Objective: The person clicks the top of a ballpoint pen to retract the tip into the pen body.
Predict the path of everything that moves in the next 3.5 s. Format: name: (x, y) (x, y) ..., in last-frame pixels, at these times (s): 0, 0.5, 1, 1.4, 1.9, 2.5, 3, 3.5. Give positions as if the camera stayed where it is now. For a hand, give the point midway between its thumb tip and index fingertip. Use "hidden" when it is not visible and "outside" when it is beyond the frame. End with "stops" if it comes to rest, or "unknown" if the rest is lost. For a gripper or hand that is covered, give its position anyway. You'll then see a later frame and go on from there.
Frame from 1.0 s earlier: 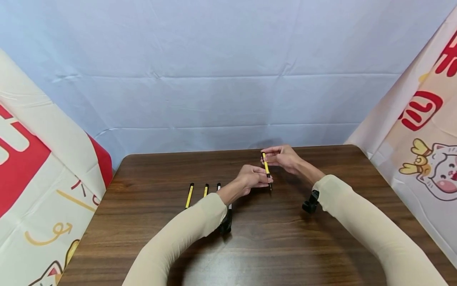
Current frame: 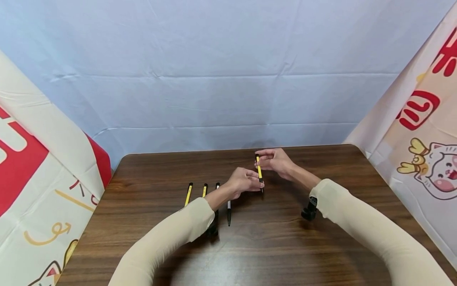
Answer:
yellow and black ballpoint pen: (260, 174) (255, 180) (251, 186) (247, 189) (243, 192) (241, 199) stops
left hand: (267, 181) (262, 186) (258, 192) (254, 196) (250, 201) (248, 211) (247, 214) (247, 215)
right hand: (262, 158) (257, 163) (253, 167) (250, 171) (247, 174) (245, 181) (246, 184) (245, 185)

